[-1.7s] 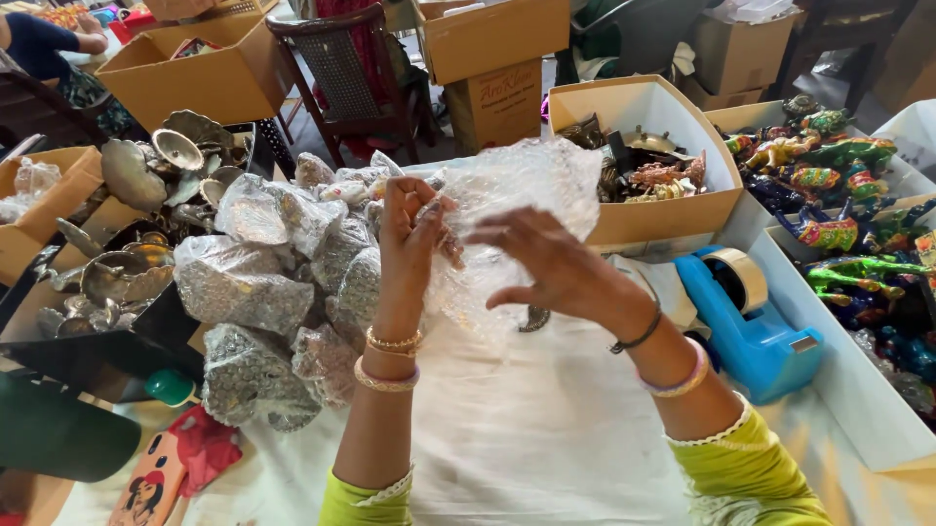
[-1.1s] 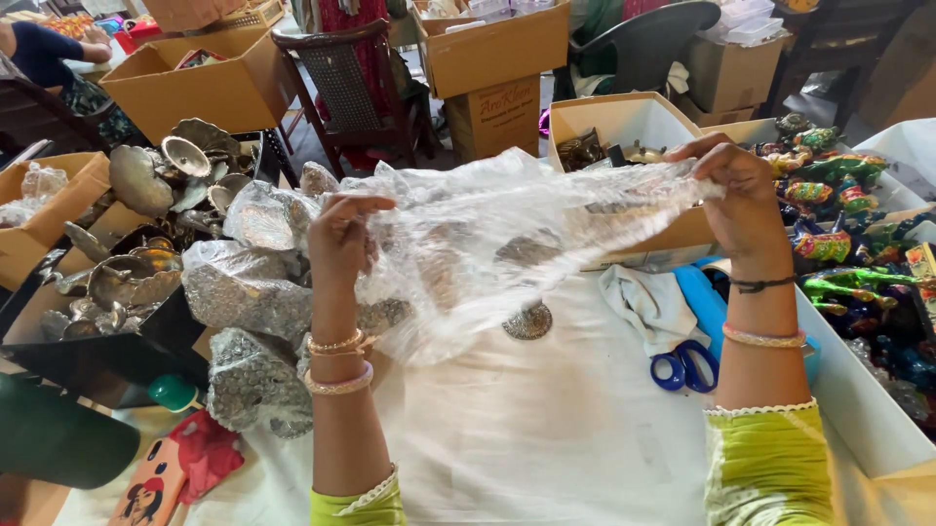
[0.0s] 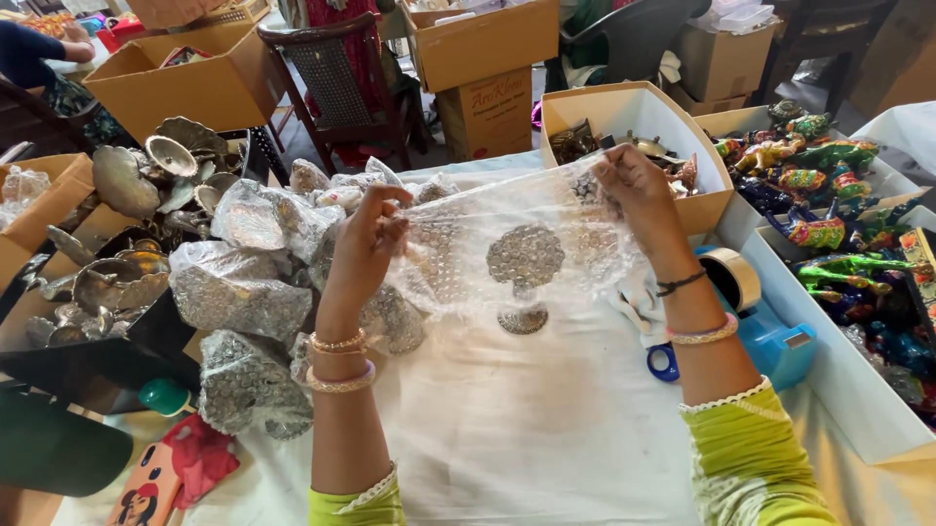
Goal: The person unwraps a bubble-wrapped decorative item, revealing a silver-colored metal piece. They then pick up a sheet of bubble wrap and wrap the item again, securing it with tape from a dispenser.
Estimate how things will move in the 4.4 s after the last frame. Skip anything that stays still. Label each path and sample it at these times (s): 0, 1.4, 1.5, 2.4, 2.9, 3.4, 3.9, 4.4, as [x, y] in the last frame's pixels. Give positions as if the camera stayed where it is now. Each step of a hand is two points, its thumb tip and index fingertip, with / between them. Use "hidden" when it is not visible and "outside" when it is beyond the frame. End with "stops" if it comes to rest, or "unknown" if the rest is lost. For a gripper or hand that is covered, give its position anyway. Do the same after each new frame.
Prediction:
clear bubble wrap sheet: [505, 245] [474, 318] [475, 314] [489, 302] [485, 314] [485, 307] [485, 290] [482, 289]
left hand: [409, 224]/[410, 198] [505, 227]/[505, 216] [484, 214]/[482, 212] [456, 201]/[439, 221] [494, 237]/[479, 193] [486, 228]/[479, 226] [461, 219]/[463, 211] [448, 214]/[442, 214]
right hand: [598, 167]/[601, 169] [519, 227]/[523, 229] [518, 240]/[512, 223] [510, 246]/[530, 245] [500, 250]/[507, 251] [508, 244]/[515, 247] [537, 226]/[534, 229] [525, 219]/[534, 226]

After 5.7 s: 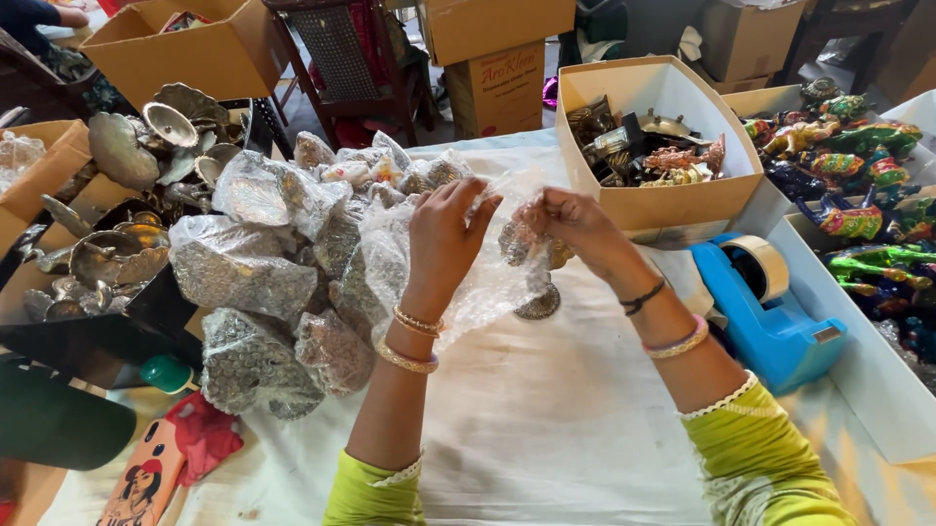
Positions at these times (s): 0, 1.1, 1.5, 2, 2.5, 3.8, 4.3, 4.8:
clear bubble wrap sheet: [483, 263] [489, 294] [493, 291] [498, 295] [486, 287] [524, 233] stops
left hand: [498, 196]/[483, 187] [479, 239]/[481, 213] [477, 221]/[483, 206] [487, 219]/[482, 205] [455, 189]/[450, 195] [474, 245]/[466, 202] [472, 202]/[470, 169] [471, 200]/[449, 159]
right hand: [531, 220]/[524, 215] [533, 241]/[526, 219] [541, 222]/[530, 206] [552, 205]/[548, 209] [546, 213]/[549, 183] [586, 171]/[585, 151] [596, 169]/[596, 145] [565, 214]/[562, 187]

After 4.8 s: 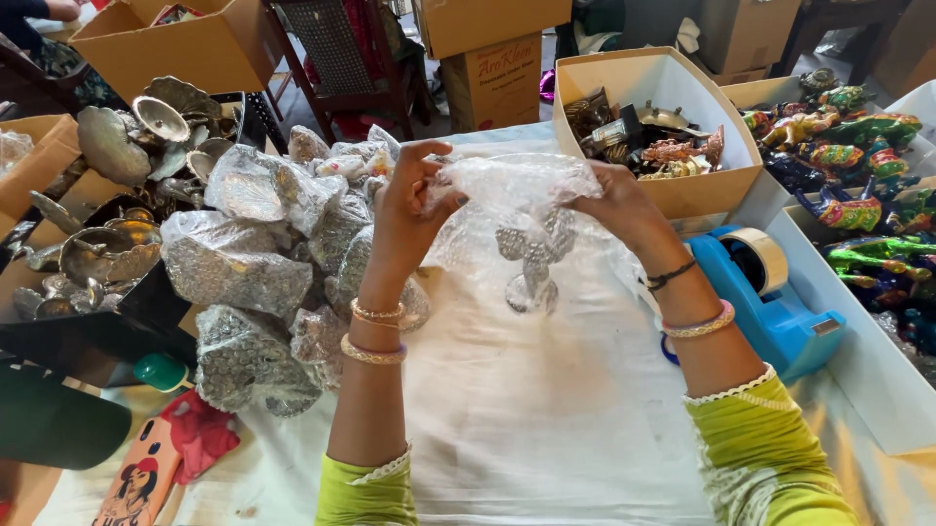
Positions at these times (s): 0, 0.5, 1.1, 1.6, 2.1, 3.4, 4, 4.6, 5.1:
clear bubble wrap sheet: [519, 219] [515, 251] [535, 207] [496, 202] [513, 195] [511, 192] [480, 204] [501, 201] [505, 208]
left hand: [468, 193]/[445, 151] [427, 187]/[440, 152] [532, 228]/[526, 207] [500, 215]/[499, 203] [508, 220]/[510, 210] [478, 211]/[460, 164] [433, 193]/[424, 164] [447, 211]/[446, 162] [445, 219]/[443, 165]
right hand: [563, 207]/[559, 180] [572, 201]/[563, 171] [573, 179]/[572, 152] [510, 226]/[523, 227] [523, 216]/[531, 232] [542, 217]/[538, 200] [538, 193]/[543, 196] [563, 181]/[553, 175] [573, 192]/[563, 176]

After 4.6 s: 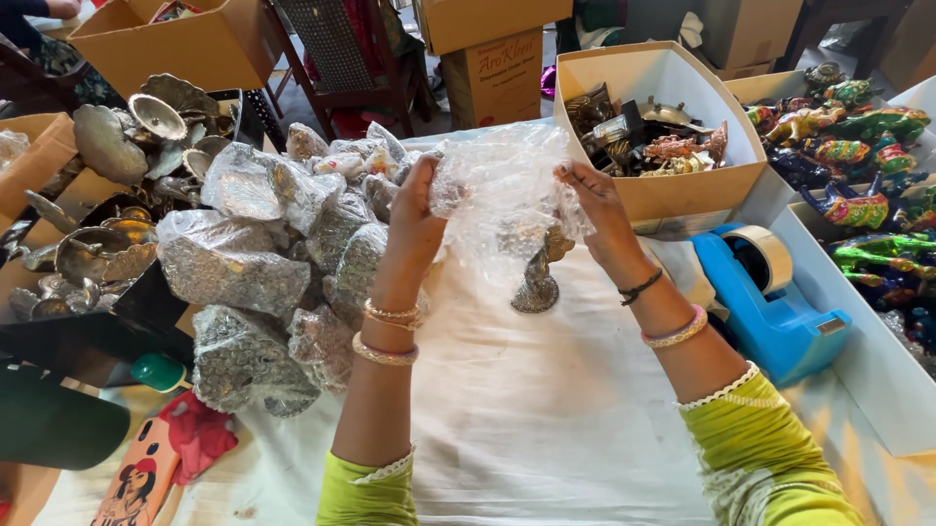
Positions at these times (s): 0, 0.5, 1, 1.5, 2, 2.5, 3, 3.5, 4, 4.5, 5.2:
clear bubble wrap sheet: [505, 197] [509, 204] [522, 205] [548, 209] [568, 198] [581, 186] [577, 175] stops
left hand: [450, 207]/[450, 158] [449, 215]/[446, 161] [502, 205]/[485, 157] [476, 222]/[497, 181] [519, 245]/[513, 191] [571, 259]/[547, 239] [517, 213]/[501, 186] [515, 219]/[499, 190] [507, 203]/[493, 186] [504, 208]/[495, 198] [512, 199]/[495, 203]
right hand: [567, 177]/[558, 171] [577, 188]/[567, 172] [523, 229]/[521, 202] [543, 214]/[543, 185] [560, 202]/[560, 182] [570, 209]/[567, 192] [566, 199]/[574, 158] [542, 206]/[541, 190] [543, 208]/[531, 195] [546, 219]/[544, 184] [551, 229]/[538, 208]

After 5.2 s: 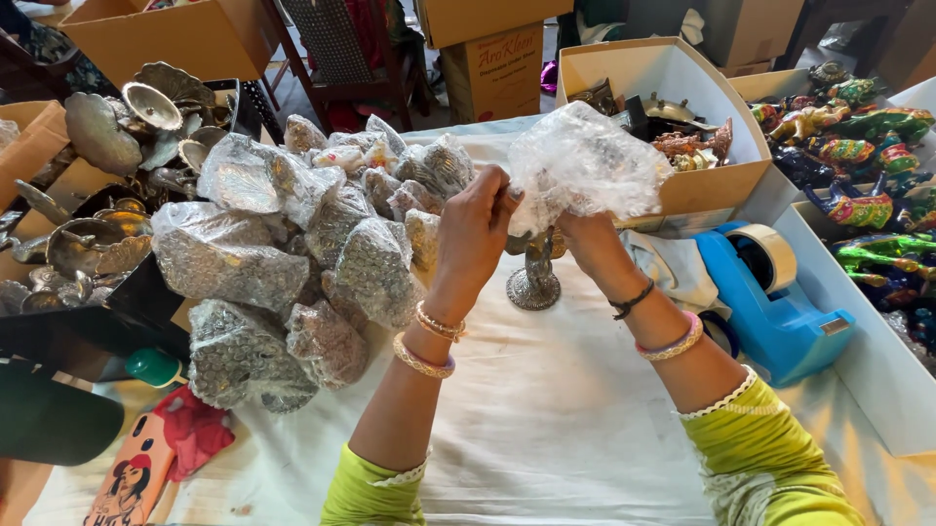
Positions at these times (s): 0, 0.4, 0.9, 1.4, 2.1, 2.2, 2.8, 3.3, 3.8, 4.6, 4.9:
clear bubble wrap sheet: [585, 164] [575, 169] [562, 196] [555, 198] [563, 214] [548, 200] [478, 189] [511, 211] [537, 217] [499, 256] [498, 266]
left hand: [520, 190]/[502, 194] [513, 201]/[500, 179] [513, 211]/[485, 208] [514, 216]/[496, 196] [501, 226]/[489, 183] [472, 212]/[460, 175] [347, 186]/[337, 162] [353, 195]/[361, 182] [506, 206]/[487, 186] [449, 219]/[437, 175] [494, 209]/[485, 182]
right hand: [557, 222]/[544, 200] [551, 206]/[552, 168] [554, 216]/[554, 176] [601, 308]/[600, 270] [558, 215]/[556, 181] [560, 214]/[559, 180] [623, 165]/[616, 145] [657, 143]/[657, 132] [553, 212]/[564, 165] [574, 180]/[579, 178] [557, 186]/[581, 198]

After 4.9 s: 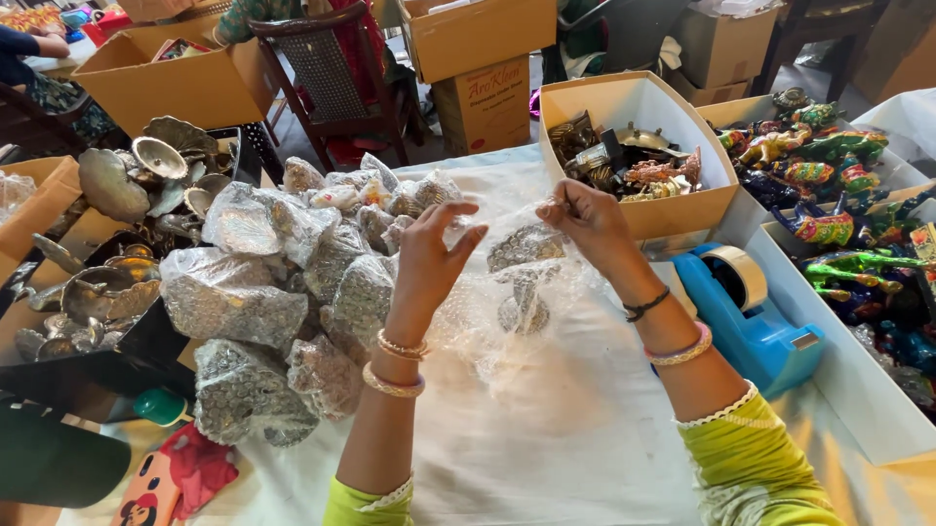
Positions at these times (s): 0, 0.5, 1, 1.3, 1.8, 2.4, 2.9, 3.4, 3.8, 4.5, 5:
clear bubble wrap sheet: [490, 285] [480, 280] [468, 276] [460, 277] [480, 259] [481, 265] [482, 260] [496, 290] [499, 285] stops
left hand: [483, 231]/[473, 206] [449, 220]/[450, 214] [394, 204]/[393, 214] [376, 204]/[383, 203] [388, 203]/[390, 208] [381, 204]/[384, 204] [372, 204]/[377, 202] [460, 220]/[463, 228] [482, 238]/[481, 234] [473, 231]/[461, 207] [491, 238]/[472, 205]
right hand: [541, 207]/[565, 217] [535, 220]/[536, 220] [557, 214]/[552, 213] [547, 230]/[544, 215] [571, 187]/[569, 187] [575, 192]/[577, 183] [579, 205]/[581, 177] [561, 211]/[560, 164] [521, 244]/[527, 230] [526, 239]/[532, 204] [510, 246]/[515, 225]

